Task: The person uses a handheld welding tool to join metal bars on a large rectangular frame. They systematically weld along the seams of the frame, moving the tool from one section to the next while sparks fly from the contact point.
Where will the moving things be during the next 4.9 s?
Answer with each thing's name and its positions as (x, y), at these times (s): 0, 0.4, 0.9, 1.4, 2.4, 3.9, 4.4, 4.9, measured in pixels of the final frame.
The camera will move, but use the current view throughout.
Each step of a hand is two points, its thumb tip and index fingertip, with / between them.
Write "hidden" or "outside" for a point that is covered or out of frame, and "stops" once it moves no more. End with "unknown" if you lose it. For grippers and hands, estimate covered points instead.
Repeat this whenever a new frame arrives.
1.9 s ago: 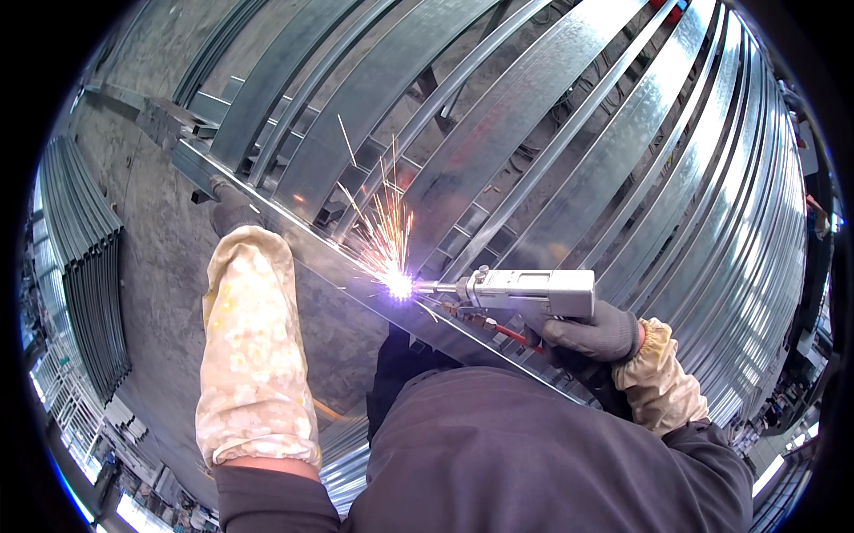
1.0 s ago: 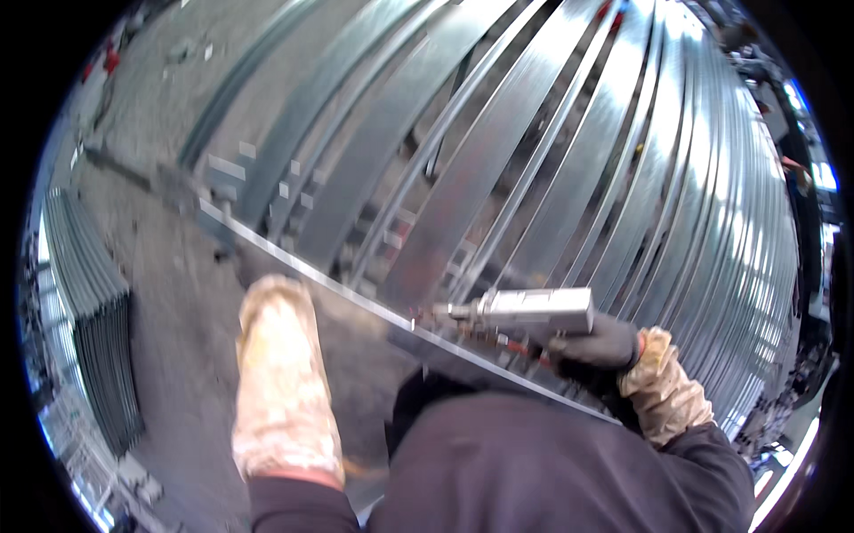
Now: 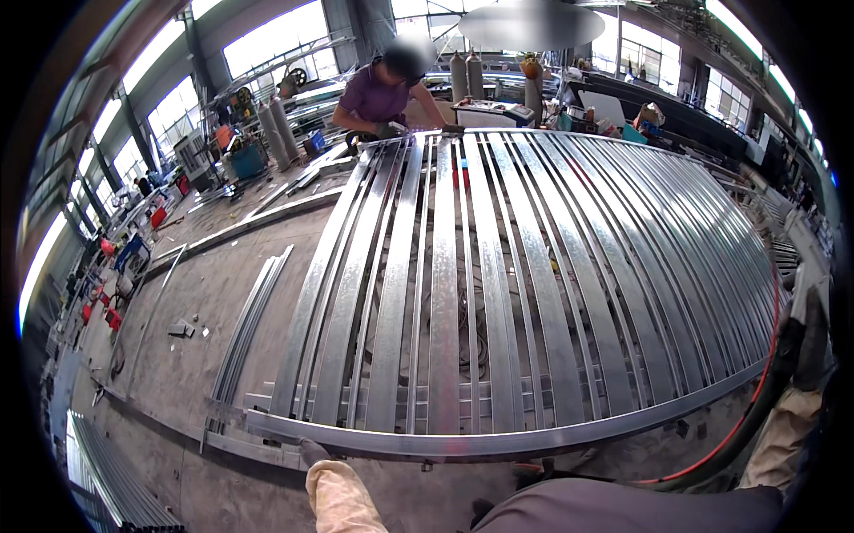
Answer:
silver handheld laser welding gun: (807, 293) (676, 287) (506, 284) (444, 379) (440, 384) (457, 384) stops
left hand: (293, 432)/(299, 441) (375, 439)/(364, 450) (377, 450)/(365, 463) (376, 455)/(359, 468) (376, 455)/(362, 468) (374, 451)/(365, 463) (370, 454)/(359, 468) (371, 456)/(358, 470)
right hand: (805, 288)/(790, 285) (743, 199)/(729, 198) (519, 283)/(514, 294) (455, 381)/(452, 392) (451, 386)/(446, 398) (470, 384)/(465, 397) stops

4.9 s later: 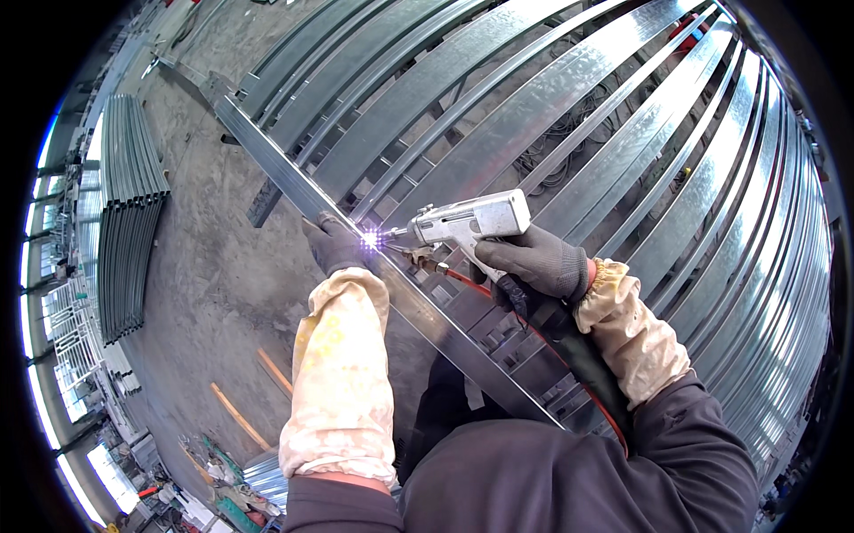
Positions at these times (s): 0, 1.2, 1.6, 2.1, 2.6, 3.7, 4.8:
silver handheld laser welding gun: (470, 224) (481, 235) (486, 239) (488, 244) (494, 248) (503, 261) (530, 282)
right hand: (476, 247)/(464, 246) (488, 259)/(470, 249) (494, 265)/(478, 262) (497, 271)/(480, 266) (503, 277)/(487, 273) (515, 291)/(496, 280) (540, 308)/(519, 305)

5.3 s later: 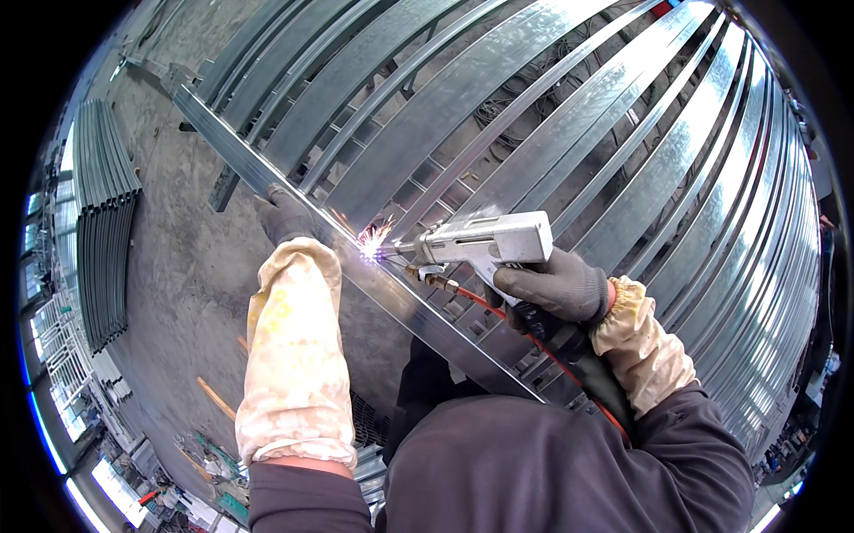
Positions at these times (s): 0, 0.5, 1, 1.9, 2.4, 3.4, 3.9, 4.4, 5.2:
silver handheld laser welding gun: (486, 245) (490, 250) (496, 256) (522, 273) (523, 275) (531, 282) (535, 287) (539, 292) (546, 301)
right hand: (497, 276)/(490, 285) (500, 282)/(489, 286) (506, 284)/(495, 290) (533, 304)/(514, 294) (533, 304)/(517, 304) (541, 312)/(527, 316) (544, 317)/(531, 320) (549, 326)/(527, 313) (557, 331)/(542, 331)

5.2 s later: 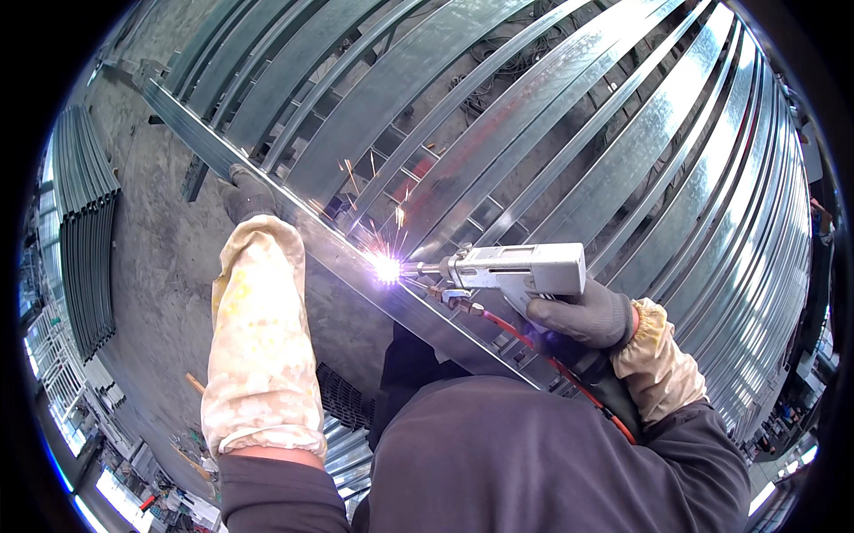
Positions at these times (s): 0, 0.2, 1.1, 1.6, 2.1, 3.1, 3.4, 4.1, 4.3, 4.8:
silver handheld laser welding gun: (519, 273) (522, 275) (526, 287) (537, 291) (580, 296) (763, 478) hidden (572, 299) (550, 289) (542, 291)
right hand: (533, 305)/(517, 307) (536, 310)/(518, 309) (544, 319)/(518, 308) (547, 324)/(526, 311) (591, 337)/(568, 302) unknown

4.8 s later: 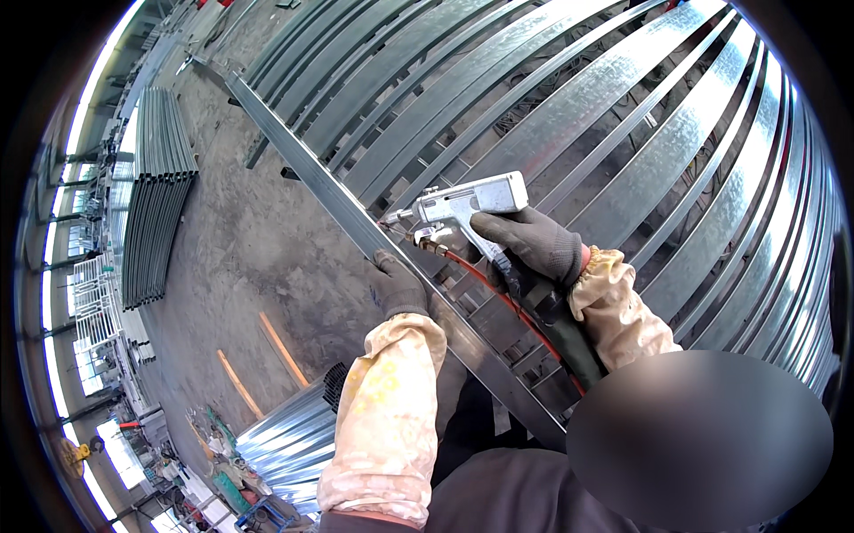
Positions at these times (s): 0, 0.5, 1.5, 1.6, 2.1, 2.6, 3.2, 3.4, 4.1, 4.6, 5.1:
silver handheld laser welding gun: (468, 205) (466, 206) (472, 209) (474, 209) (482, 217) (495, 227) (494, 230) (495, 230) (501, 237) (504, 242) (508, 245)
right hand: (473, 219)/(463, 216) (472, 218)/(460, 218) (477, 227)/(467, 230) (477, 227)/(467, 231) (490, 230)/(478, 233) (504, 240)/(493, 252) (500, 246)/(491, 246) (501, 247)/(490, 251) (506, 254)/(497, 255) (511, 261)/(499, 266) (516, 269)/(501, 264)

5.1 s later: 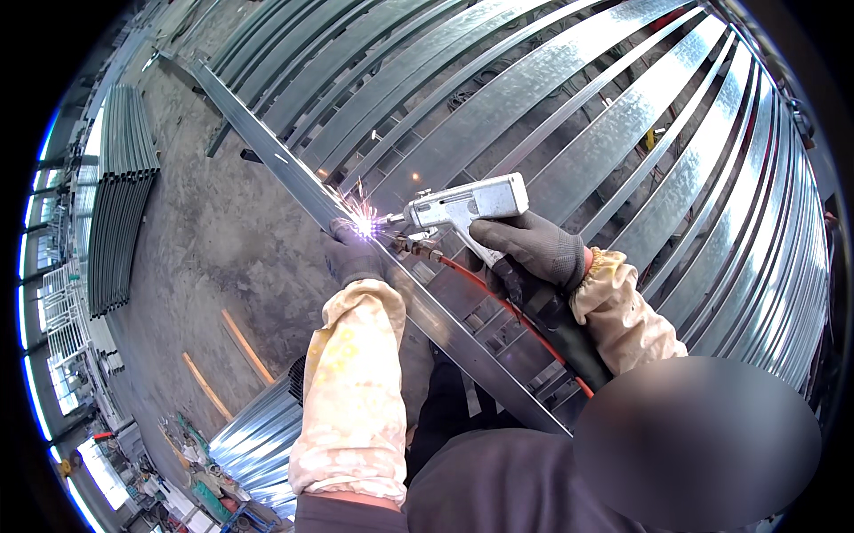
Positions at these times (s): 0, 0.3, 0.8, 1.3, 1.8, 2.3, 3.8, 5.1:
silver handheld laser welding gun: (466, 208) (469, 210) (473, 218) (480, 222) (484, 228) (490, 233) (515, 254) (538, 281)
right hand: (474, 229)/(459, 229) (478, 233)/(464, 234) (482, 239)/(470, 245) (487, 244)/(475, 248) (493, 250)/(478, 251) (498, 254)/(481, 248) (524, 277)/(506, 278) (549, 303)/(528, 293)

